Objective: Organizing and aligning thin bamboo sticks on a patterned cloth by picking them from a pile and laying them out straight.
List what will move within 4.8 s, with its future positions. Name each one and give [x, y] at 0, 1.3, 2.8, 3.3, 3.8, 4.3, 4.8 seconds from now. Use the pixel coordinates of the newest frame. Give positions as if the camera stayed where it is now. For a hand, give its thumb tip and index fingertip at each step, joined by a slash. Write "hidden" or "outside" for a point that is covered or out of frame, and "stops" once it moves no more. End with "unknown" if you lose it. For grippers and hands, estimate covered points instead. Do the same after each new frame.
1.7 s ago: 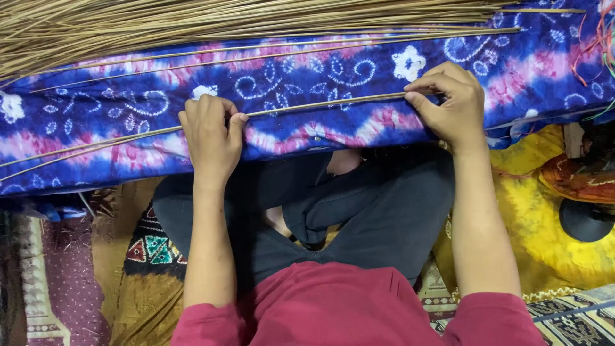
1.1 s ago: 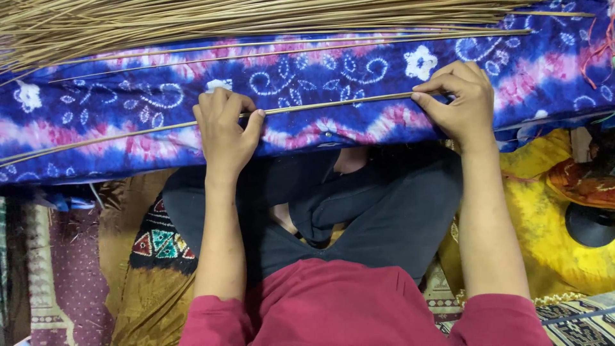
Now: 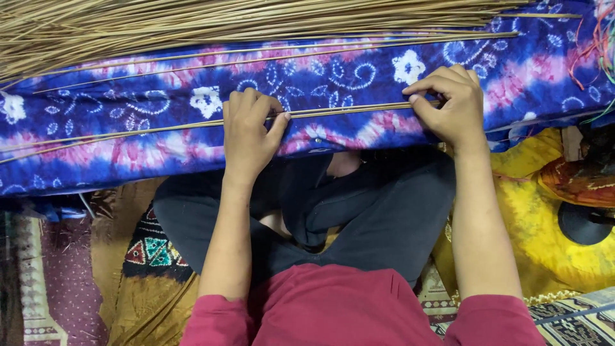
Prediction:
small bunch of thin bamboo sticks: [209, 123] [196, 122] stops
thin bamboo stick: [274, 58] [280, 72] [192, 181] [268, 179] [239, 187] [201, 185] [299, 169]
left hand: [286, 115]/[280, 114] [258, 75]/[250, 68] [247, 163]/[241, 169] [301, 172]/[297, 176] [278, 178]/[275, 181] [236, 174]/[232, 177] [253, 173]/[248, 182]
right hand: [413, 100]/[408, 94] [393, 65]/[390, 62] [360, 151]/[355, 150] [315, 166]/[306, 170] [325, 171]/[319, 176] [374, 151]/[368, 155] [363, 162]/[342, 161]

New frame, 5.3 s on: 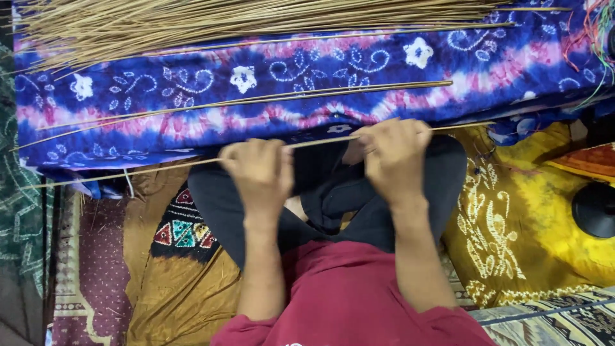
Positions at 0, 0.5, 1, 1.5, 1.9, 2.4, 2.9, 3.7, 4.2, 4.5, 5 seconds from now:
small bunch of thin bamboo sticks: [233, 102] [233, 102] [233, 102] [233, 102] [233, 102] [233, 102] [241, 111] [247, 104] stops
thin bamboo stick: [255, 152] [323, 152] [282, 155] [329, 142] [320, 134] [243, 125] [243, 107] hidden hidden hidden hidden
left hand: [287, 144]/[283, 146] [320, 150]/[310, 155] [311, 146]/[302, 152] [277, 151]/[254, 160] [265, 142]/[254, 154] [263, 120]/[260, 122] [279, 103]/[270, 100] [272, 94]/[266, 95] [286, 94]/[284, 93] [289, 92]/[282, 99] [288, 94]/[281, 99]
right hand: [355, 131]/[361, 137] [334, 145]/[330, 149] [357, 141]/[361, 141] [403, 135]/[405, 137] [414, 124]/[414, 126] [419, 94]/[420, 93] [422, 91]/[422, 86] [499, 43]/[469, 49] [462, 61]/[450, 48] [463, 66]/[452, 53] [432, 75]/[443, 62]

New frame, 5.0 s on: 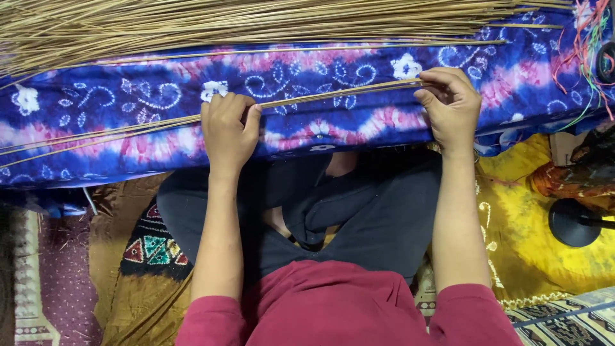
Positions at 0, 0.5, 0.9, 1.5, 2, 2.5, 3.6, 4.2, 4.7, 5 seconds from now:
right hand: [412, 89]/[423, 76] [414, 79]/[422, 81] [409, 86]/[413, 90] [404, 89]/[405, 86] [418, 87]/[409, 87] [412, 83]/[427, 75] [410, 82]/[412, 86] [393, 98]/[400, 95] [367, 99]/[371, 101] [329, 119]/[323, 117]

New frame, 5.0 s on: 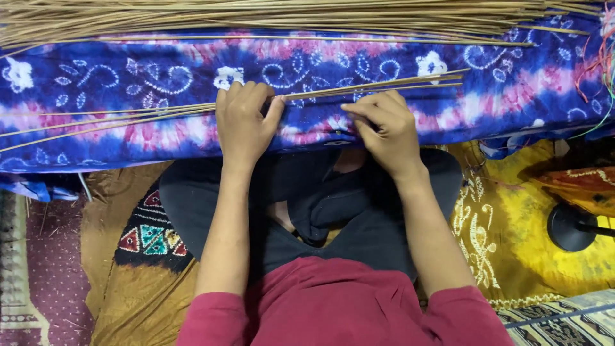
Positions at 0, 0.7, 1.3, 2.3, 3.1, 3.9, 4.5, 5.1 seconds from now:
left hand: [284, 96]/[273, 103] [279, 96]/[269, 103] [279, 96]/[265, 100] [268, 91]/[259, 96] [269, 95]/[262, 100] [267, 93]/[261, 100] [272, 105]/[259, 105] [276, 104]/[260, 103]
right hand: [349, 113]/[344, 111] [389, 82]/[393, 62] [417, 78]/[412, 72] [418, 86]/[418, 79] [418, 84]/[416, 82] [411, 86]/[409, 89] [408, 95]/[406, 93] [417, 100]/[415, 93]

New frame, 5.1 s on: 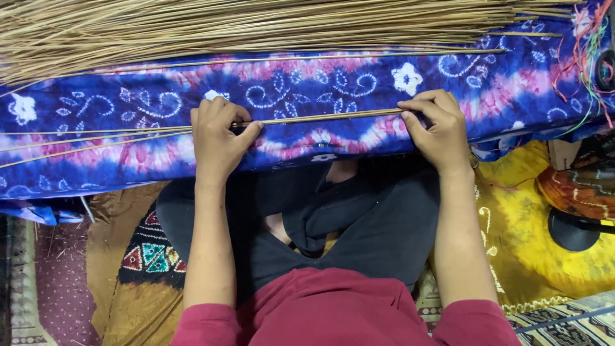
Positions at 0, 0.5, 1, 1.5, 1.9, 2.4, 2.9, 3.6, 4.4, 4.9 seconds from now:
small bunch of thin bamboo sticks: [211, 128] [195, 135] stops
thin bamboo stick: [283, 59] [294, 64] [284, 75] [290, 107] [233, 167] [237, 172] [355, 171] [196, 195] [294, 159] [266, 182]
left hand: [264, 122]/[248, 123] [261, 93]/[253, 71] [265, 102]/[255, 79] [230, 114]/[218, 121] [242, 165]/[237, 169] [246, 170]/[232, 176] [277, 182]/[270, 193] [243, 178]/[235, 181] [211, 177]/[204, 185] [263, 180]/[258, 187]
right hand: [402, 112]/[398, 105] [402, 70]/[394, 53] [386, 76]/[386, 72] [411, 84]/[415, 89] [362, 150]/[353, 153] [377, 154]/[372, 157] [342, 170]/[328, 175] [368, 165]/[366, 168] [392, 157]/[388, 160] [357, 165]/[354, 172]

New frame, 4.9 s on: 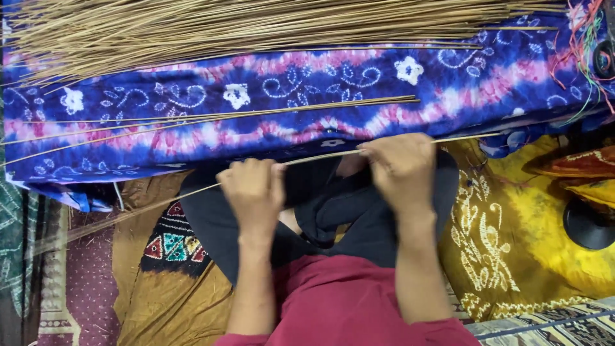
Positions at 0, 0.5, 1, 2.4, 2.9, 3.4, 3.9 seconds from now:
small bunch of thin bamboo sticks: [208, 116] [208, 116] [208, 116] [208, 116] [222, 122] stops
thin bamboo stick: [283, 163] [372, 154] [284, 173] [227, 142] [226, 123] hidden hidden
left hand: [281, 160]/[276, 167] [307, 164]/[299, 168] [311, 162]/[307, 166] [257, 136]/[255, 139] [260, 121]/[255, 117] stops
right hand: [367, 146]/[363, 152] [332, 160]/[331, 163] [336, 157]/[331, 162] [397, 113]/[399, 115] [395, 105]/[396, 98] [404, 101]/[405, 95] [398, 109]/[398, 108]

